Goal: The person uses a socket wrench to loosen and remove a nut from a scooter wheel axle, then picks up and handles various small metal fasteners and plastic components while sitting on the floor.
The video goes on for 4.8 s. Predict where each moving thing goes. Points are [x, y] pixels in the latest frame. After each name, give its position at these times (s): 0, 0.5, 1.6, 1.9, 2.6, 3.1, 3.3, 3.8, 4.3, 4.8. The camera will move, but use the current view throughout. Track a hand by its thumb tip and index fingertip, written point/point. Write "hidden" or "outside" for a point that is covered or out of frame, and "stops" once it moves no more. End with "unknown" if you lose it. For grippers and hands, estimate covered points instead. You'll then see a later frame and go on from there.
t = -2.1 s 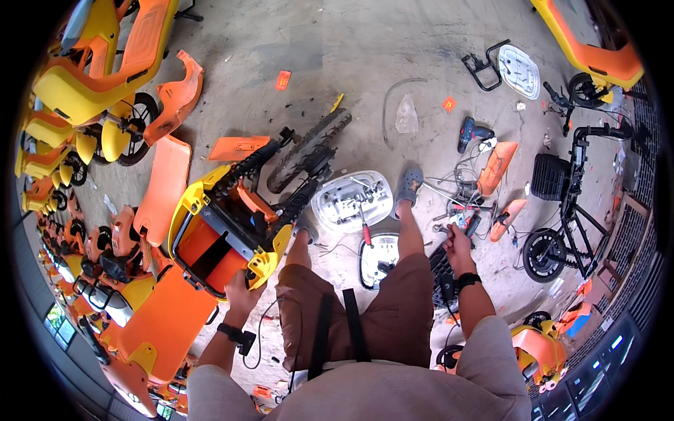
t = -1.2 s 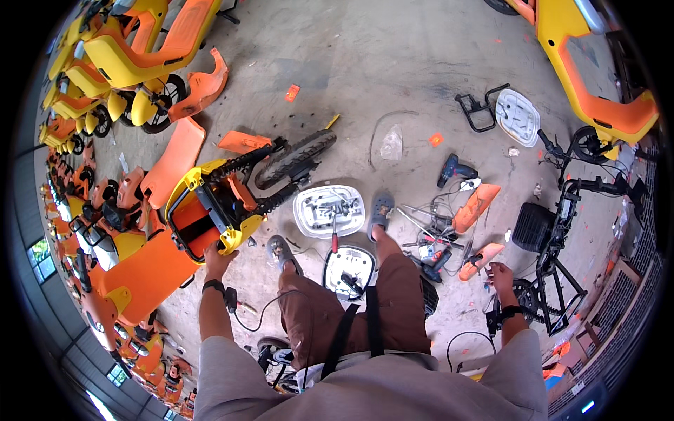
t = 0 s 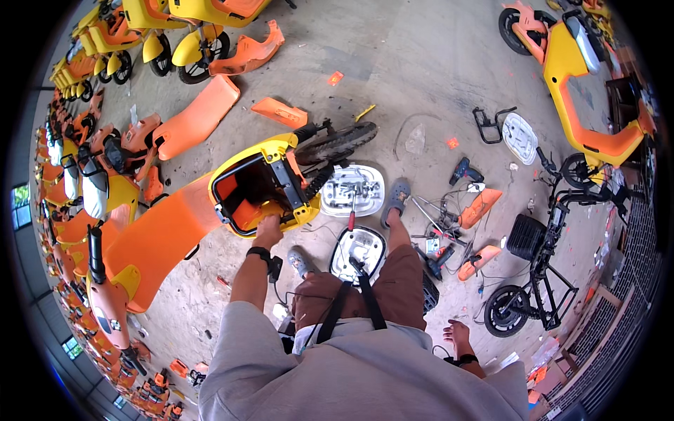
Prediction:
yellow and orange scooter without seat: [216, 202] [230, 198] [208, 211] [208, 210] [211, 211] [216, 201] stops
left hand: [277, 231]/[278, 221] [288, 233]/[288, 223] [174, 368]/[161, 371] [167, 358]/[157, 366] [172, 358]/[161, 368] [171, 356]/[157, 368] [206, 339]/[184, 343] [262, 281]/[262, 275] [280, 255]/[277, 250] [317, 213]/[310, 204]
right hand: [453, 327]/[449, 321] [458, 324]/[454, 320] [425, 195]/[424, 194] [415, 202]/[414, 201] [396, 219]/[399, 218] [408, 229]/[407, 227] [414, 228]/[412, 226] [433, 284]/[429, 284] [482, 250]/[476, 251] [512, 241]/[506, 246]

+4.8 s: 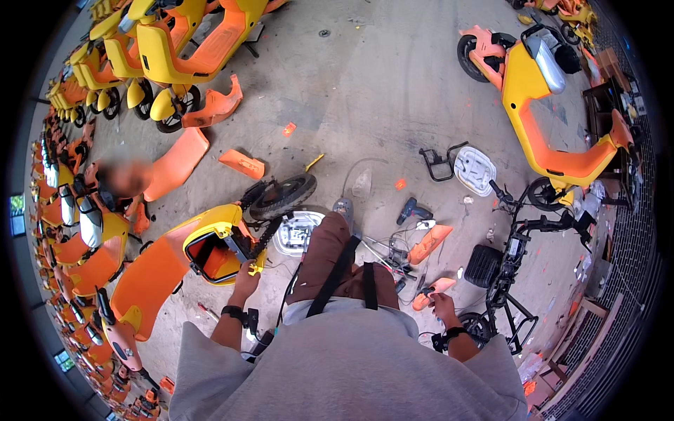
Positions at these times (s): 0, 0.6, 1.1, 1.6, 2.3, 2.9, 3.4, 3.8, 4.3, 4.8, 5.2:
left hand: [257, 272]/[253, 264] [278, 293]/[276, 288] [347, 282]/[342, 279] [447, 287]/[443, 288] [387, 309]/[386, 306] [427, 291]/[429, 287] [385, 291]/[386, 287] [346, 255]/[342, 251] [358, 248]/[355, 245] [352, 248]/[349, 244] [349, 250]/[347, 246]
right hand: [434, 294]/[431, 298] outside outside [409, 126]/[404, 124] [320, 161]/[323, 158] [303, 224]/[305, 219] [317, 210]/[319, 207] [331, 221]/[332, 217] [337, 224]/[333, 221] [316, 231]/[313, 229] [308, 237]/[305, 237]

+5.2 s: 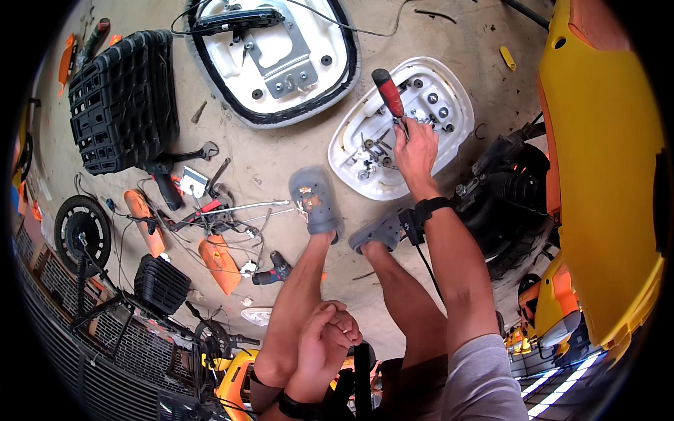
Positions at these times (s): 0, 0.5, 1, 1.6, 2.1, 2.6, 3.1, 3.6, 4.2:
red-handled ratchet wrench: [396, 108] [448, 97] [419, 96] [419, 96] [419, 96] [419, 96] [419, 96] hidden hidden
metal socket: hidden hidden [362, 175] [366, 178] [405, 179] [398, 205] [387, 242] hidden outside
left hand: [330, 308]/[341, 309] [344, 312]/[355, 312] [342, 312]/[353, 311] [349, 312]/[359, 313] [356, 312]/[367, 311] [343, 316]/[355, 315] [347, 333]/[356, 326] unknown
right hand: [399, 127]/[403, 120] [442, 116]/[449, 111] [399, 144]/[403, 145] [359, 181]/[370, 177] [400, 175]/[401, 180] [417, 132]/[420, 132] [374, 245]/[379, 236] unknown

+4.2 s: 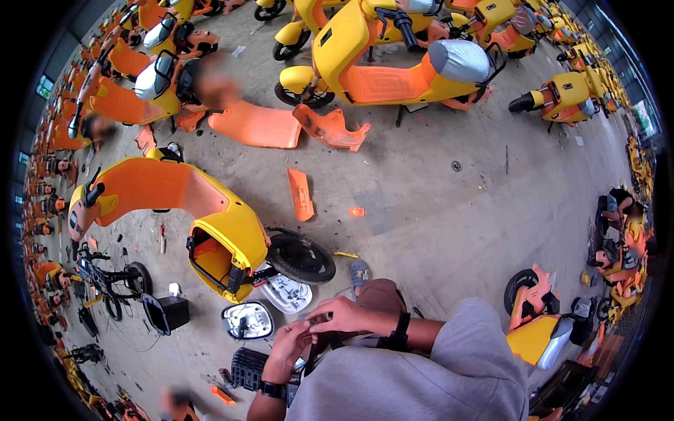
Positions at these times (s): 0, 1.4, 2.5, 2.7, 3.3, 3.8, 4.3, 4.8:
metal socket: [324, 317] hidden [397, 329] [373, 310] [356, 278] hidden hidden hidden
small metal fastener: [309, 325] [368, 334] [358, 327] [348, 317] hidden hidden hidden hidden
left hand: [306, 324]/[313, 322] [362, 336]/[363, 331] [354, 336]/[353, 323] [350, 330]/[348, 316] [264, 345]/[264, 346] [321, 401]/[325, 402] [299, 399]/[302, 403] [254, 404]/[256, 407]
right hand: [316, 329]/[310, 318] [375, 334]/[375, 327] [364, 329]/[366, 319] [354, 317]/[357, 313] [355, 282]/[342, 270] [435, 271]/[436, 274] [357, 275]/[359, 280] [359, 352]/[361, 359]

